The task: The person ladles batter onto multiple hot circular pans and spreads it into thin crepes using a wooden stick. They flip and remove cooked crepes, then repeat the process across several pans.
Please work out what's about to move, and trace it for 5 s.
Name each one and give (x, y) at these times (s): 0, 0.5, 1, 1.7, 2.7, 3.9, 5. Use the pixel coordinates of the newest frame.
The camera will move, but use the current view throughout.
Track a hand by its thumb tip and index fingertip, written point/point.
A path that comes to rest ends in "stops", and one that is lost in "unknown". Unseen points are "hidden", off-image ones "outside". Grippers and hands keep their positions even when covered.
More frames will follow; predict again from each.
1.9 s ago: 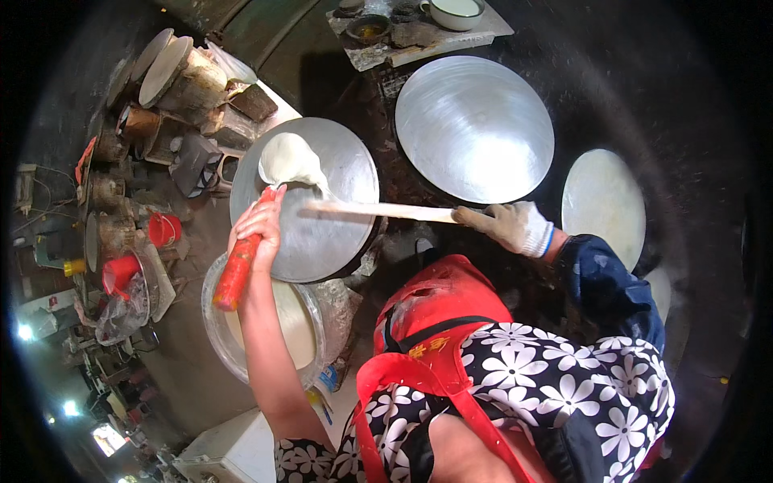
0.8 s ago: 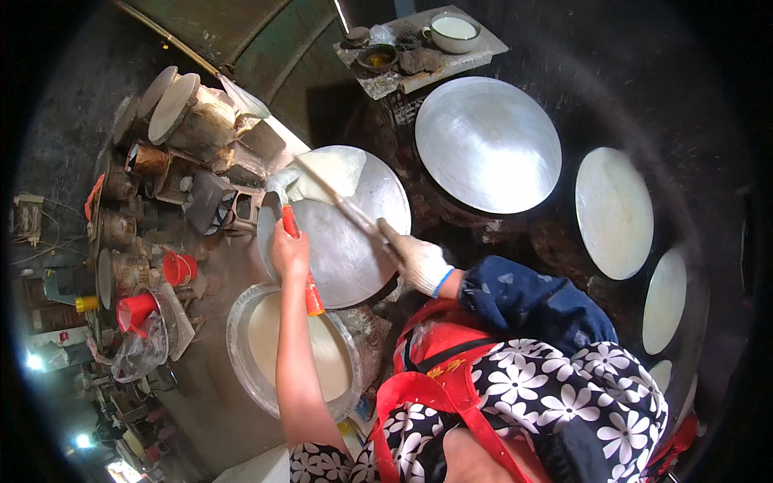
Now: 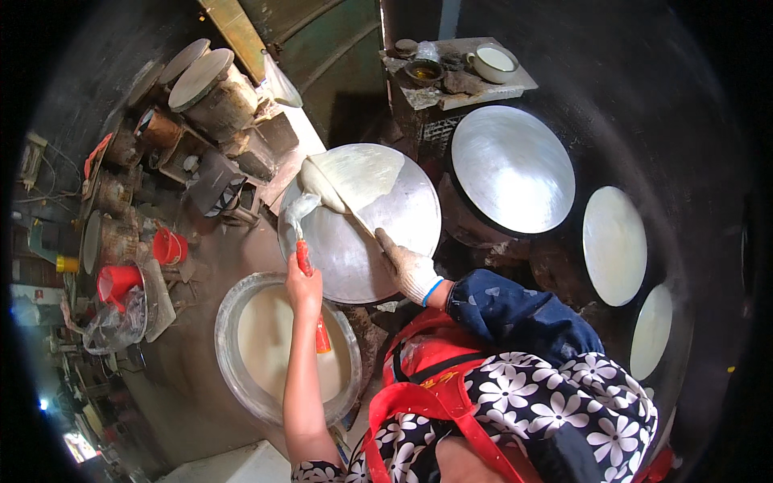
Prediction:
metal ladle with red handle: (303, 258) (277, 282) (295, 279) (326, 361) (289, 341) (312, 368) (351, 335)
flat wooden spreading stick with blue grip: (348, 208) (342, 206) (346, 234) (345, 261) (323, 279) (379, 266) (395, 171)
left hand: (306, 269)/(295, 252) (289, 287)/(270, 272) (301, 287)/(287, 270) (334, 372)/(315, 350) (302, 337)/(279, 319) (319, 365)/(316, 349) (359, 332)/(356, 322)
right hand: (387, 260)/(382, 233) (386, 240)/(376, 217) (408, 272)/(390, 245) (417, 253)/(399, 248) (366, 318)/(356, 286) (434, 301)/(425, 274) (429, 230)/(429, 197)

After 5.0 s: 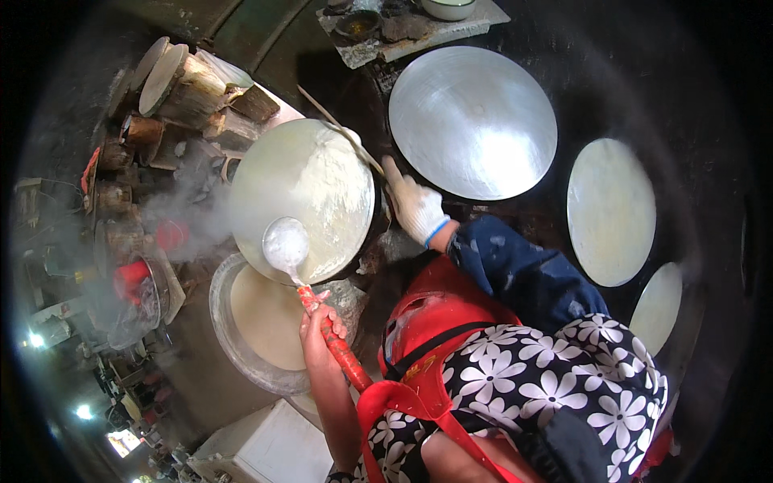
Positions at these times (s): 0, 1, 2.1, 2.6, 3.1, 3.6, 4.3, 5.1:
metal ladle with red handle: (314, 308) (315, 293) (288, 296) (265, 260) (354, 141) (382, 131) (366, 127) (335, 140)
flat wooden spreading stick with blue grip: (350, 136) (375, 173) (312, 236) (319, 261) (478, 151) (457, 156) (423, 143) (430, 162)
left hand: (320, 305)/(321, 294) (310, 280)/(320, 273) (274, 283)/(289, 266) (252, 247)/(287, 231) (358, 111)/(395, 116) (399, 126)/(396, 111) (366, 134)/(368, 109) (341, 146)/(336, 121)
right hand: (393, 193)/(391, 158) (406, 244)/(412, 213) (360, 282)/(347, 253) (370, 277)/(344, 257) (461, 228)/(479, 206) (435, 229)/(457, 206) (409, 213)/(429, 192) (466, 238)/(471, 205)

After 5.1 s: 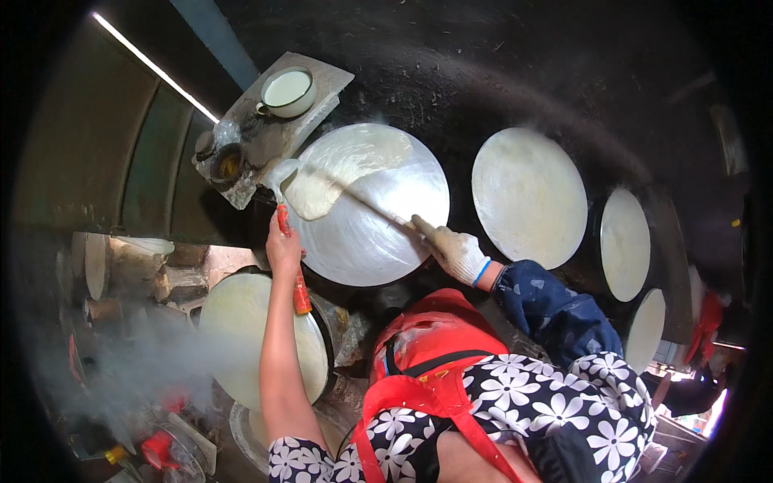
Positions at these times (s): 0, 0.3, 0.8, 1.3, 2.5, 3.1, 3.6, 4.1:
metal ladle with red handle: (285, 227) (289, 252) (301, 310) (324, 327) (326, 303) (335, 303) stops
flat wooden spreading stick with blue grip: (368, 203) (340, 210) (330, 224) (335, 231) (421, 193) (419, 204) (419, 175) (399, 150)
left hand: (293, 230)/(278, 211) (292, 260)/(278, 237) (308, 318)/(292, 295) (333, 334)/(319, 311) (336, 298)/(327, 282) (342, 301)/(342, 287) (337, 295)/(337, 283) (344, 297)/(342, 285)
right hand: (430, 245)/(420, 218) (402, 255)/(388, 228) (397, 223)/(380, 209) (393, 222)/(387, 217) (433, 249)/(442, 227) (454, 259)/(454, 232) (458, 234)/(459, 208) (424, 202)/(425, 180)

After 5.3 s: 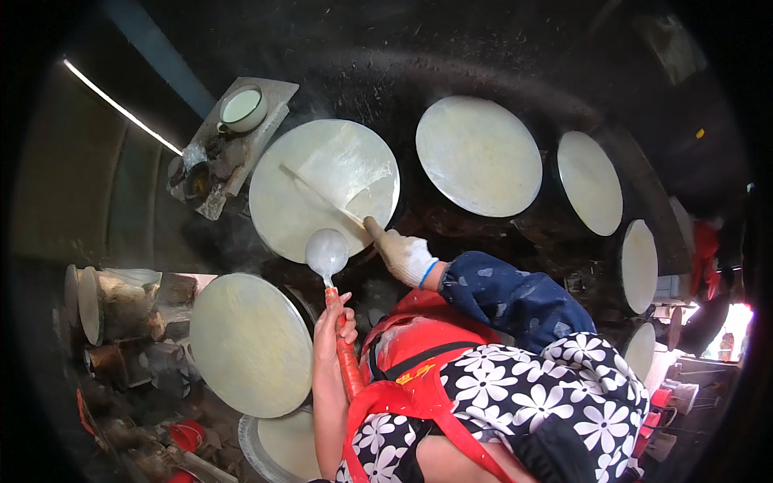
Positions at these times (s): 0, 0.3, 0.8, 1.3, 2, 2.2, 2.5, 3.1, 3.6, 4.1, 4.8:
metal ladle with red handle: (336, 314) (332, 289) (289, 264) (303, 306) (298, 291) (309, 279) (335, 262) (349, 218) (375, 196) (400, 196) (414, 197)
flat wooden spreading stick with blue grip: (331, 202) (356, 204) (328, 224) (310, 232) (367, 164) (345, 207) (450, 173) (611, 196) (564, 163) (616, 181) (582, 173)
thin round crepe: (639, 266) (639, 266) (639, 266) (639, 266) (639, 266) (639, 266) (639, 266) (639, 266) (639, 266) (639, 266) (621, 290)
left hand: (335, 305)/(345, 297) (329, 272)/(337, 269) (287, 249)/(290, 255) (295, 290)/(307, 282) (288, 277)/(315, 264) (303, 267)/(332, 258) (326, 243)/(360, 243) (342, 198)/(380, 206) (368, 177)/(399, 188) (399, 177)/(426, 196) (413, 179)/(440, 201)
right hand: (387, 244)/(375, 218) (391, 264)/(392, 234) (382, 254)/(367, 228) (365, 284)/(356, 257) (384, 204)/(383, 185) (382, 240)/(372, 221) (462, 239)/(470, 220) (571, 227)/(590, 230) (556, 210)/(561, 207) (590, 239)/(607, 238) (569, 226)/(580, 224)

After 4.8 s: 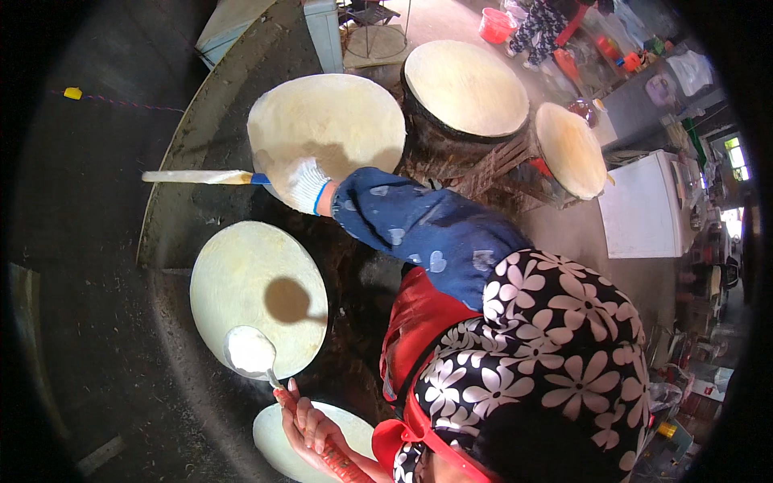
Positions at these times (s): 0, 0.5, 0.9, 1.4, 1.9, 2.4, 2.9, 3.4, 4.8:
metal ladle with red handle: (294, 411) (281, 395) (278, 393) (265, 387) (273, 402) (291, 370) (299, 387) (321, 378) (315, 403)
flat wooden spreading stick with blue grip: (208, 178) (197, 201) (241, 103) (241, 94) (202, 40) (391, 2) (561, 46) (470, 108) (302, 170)
thin round crepe: (326, 135) (317, 151) (298, 174) (286, 170) (262, 134) (408, 103) (557, 145) (526, 122) (532, 104)
thin round crepe: (465, 88) (465, 88) (465, 88) (465, 88) (465, 88) (465, 88) (465, 88) (465, 88) (361, 64)
left hand: (278, 413)/(288, 382) (266, 401)/(280, 365) (262, 406)/(274, 367) (248, 402)/(264, 364) (256, 411)/(271, 369) (275, 365)/(297, 334) (280, 385)/(313, 349) (296, 376)/(338, 330) (292, 411)/(311, 367)
right hand: (272, 177)/(267, 159) (278, 185)/(265, 165) (297, 103)/(287, 90) (298, 100)/(276, 84) (281, 53)/(254, 29) outside (599, 99)/(608, 68) (505, 170)/(512, 144) (412, 114)/(378, 91)

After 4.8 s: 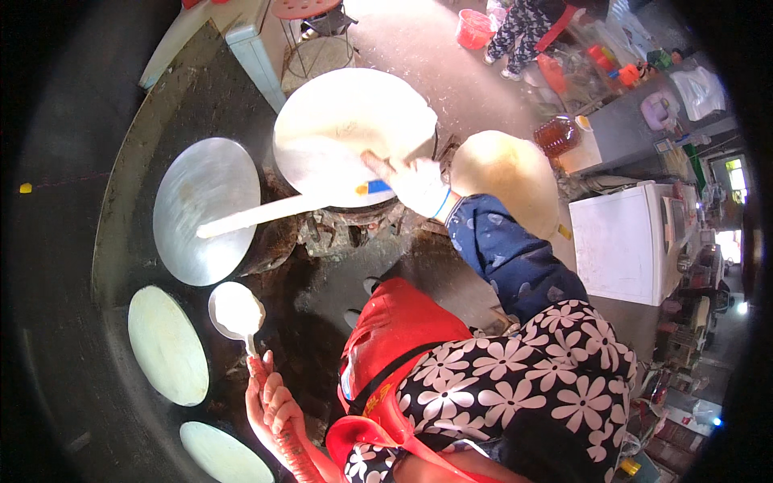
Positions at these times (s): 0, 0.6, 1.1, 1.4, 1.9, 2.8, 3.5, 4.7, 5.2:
metal ladle with red handle: (263, 380) (257, 380) (253, 372) (255, 376) (252, 370) (282, 445) outside outside outside
flat wooden spreading stick with blue grip: (296, 205) (263, 10) (266, 137) (564, 92) (580, 220) (398, 169) outside outside outside
thin round crepe: (355, 130) (326, 57) (355, 158) (472, 171) (502, 198) (504, 201) hidden hidden hidden
left hand: (246, 382)/(266, 355) (241, 383)/(261, 357) (238, 374)/(261, 350) (236, 373)/(270, 351) (237, 362)/(273, 344) (274, 448)/(278, 431) outside outside outside
right hand: (397, 173)/(369, 152) (362, 32)/(351, 6) (352, 143)/(346, 127) (540, 130)/(542, 122) (541, 233)/(545, 236) (415, 215)/(422, 185) outside outside outside

